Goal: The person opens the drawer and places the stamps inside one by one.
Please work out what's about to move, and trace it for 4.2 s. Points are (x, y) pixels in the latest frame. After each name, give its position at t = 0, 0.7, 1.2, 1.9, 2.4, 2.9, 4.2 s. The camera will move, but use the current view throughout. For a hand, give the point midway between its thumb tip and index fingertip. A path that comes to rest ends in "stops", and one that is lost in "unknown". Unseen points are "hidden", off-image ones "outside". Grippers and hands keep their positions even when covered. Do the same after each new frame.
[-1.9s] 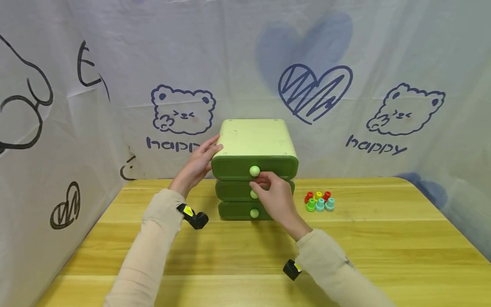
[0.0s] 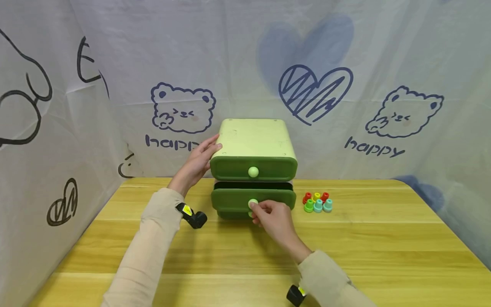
green drawer with round knob: (253, 199) (254, 209) (254, 218) (256, 236) (254, 241) stops
right hand: (249, 205) (249, 217) (249, 227) (252, 245) (250, 252) (257, 253) (323, 195)

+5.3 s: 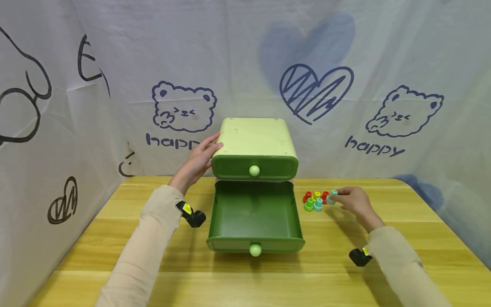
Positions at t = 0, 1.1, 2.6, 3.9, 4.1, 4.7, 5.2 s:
light blue stamp: (332, 198) (291, 195) (245, 209) stops
right hand: (325, 194) (286, 194) (243, 207) (253, 202) (260, 197) (294, 176) (314, 181)

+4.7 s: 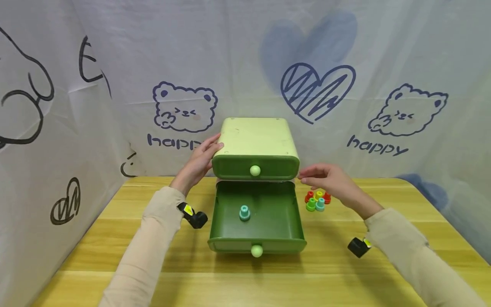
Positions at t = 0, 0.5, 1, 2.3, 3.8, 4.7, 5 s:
light blue stamp: (321, 205) (321, 205) (321, 205) (320, 197) (294, 196) (270, 209) (264, 211)
right hand: (296, 176) (315, 181) (316, 196) (314, 191) (288, 193) (268, 206) (262, 208)

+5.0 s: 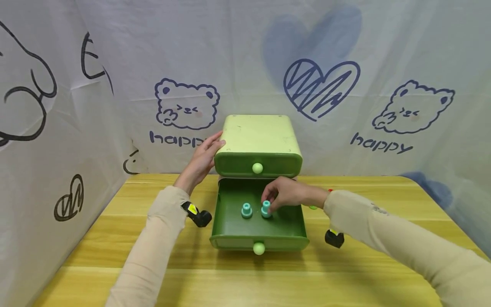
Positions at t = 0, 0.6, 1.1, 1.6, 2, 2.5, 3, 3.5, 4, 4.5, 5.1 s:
green stamp: (313, 207) (313, 207) (313, 207) (313, 207) (313, 207) (313, 207) (313, 207) (312, 202) (311, 204) (307, 200) (307, 192)
right hand: (264, 206) (257, 206) (261, 202) (276, 189) (295, 179) (310, 185) (311, 194) (305, 199) (304, 202) (300, 197) (300, 192)

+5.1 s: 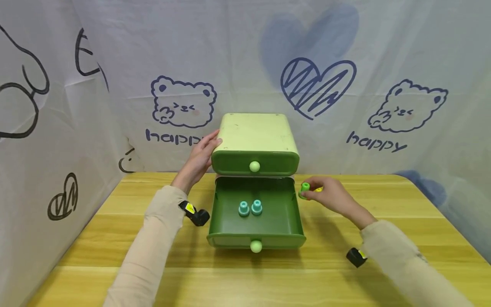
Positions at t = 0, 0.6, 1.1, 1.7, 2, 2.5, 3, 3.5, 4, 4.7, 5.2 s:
green stamp: (304, 190) (299, 190) (287, 195) (271, 204) (268, 204) stops
right hand: (297, 190) (292, 189) (281, 195) (267, 204) (264, 204) (263, 204) (263, 205) (261, 199) (267, 220) (256, 247) (253, 246)

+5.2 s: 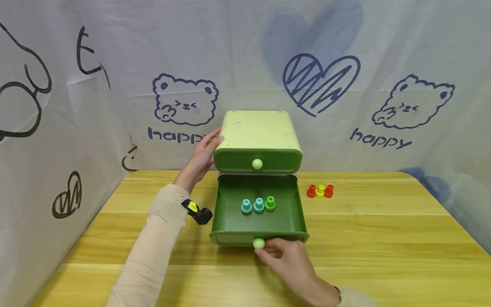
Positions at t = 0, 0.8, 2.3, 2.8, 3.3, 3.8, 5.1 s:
green drawer with round knob: (259, 235) (259, 205) (257, 182) stops
green drawer with round knob: hidden hidden (256, 203) (256, 203) (256, 203) (256, 203) (257, 214)
right hand: (255, 244) (256, 214) (255, 189) (256, 188) (257, 203) (253, 206) (253, 220)

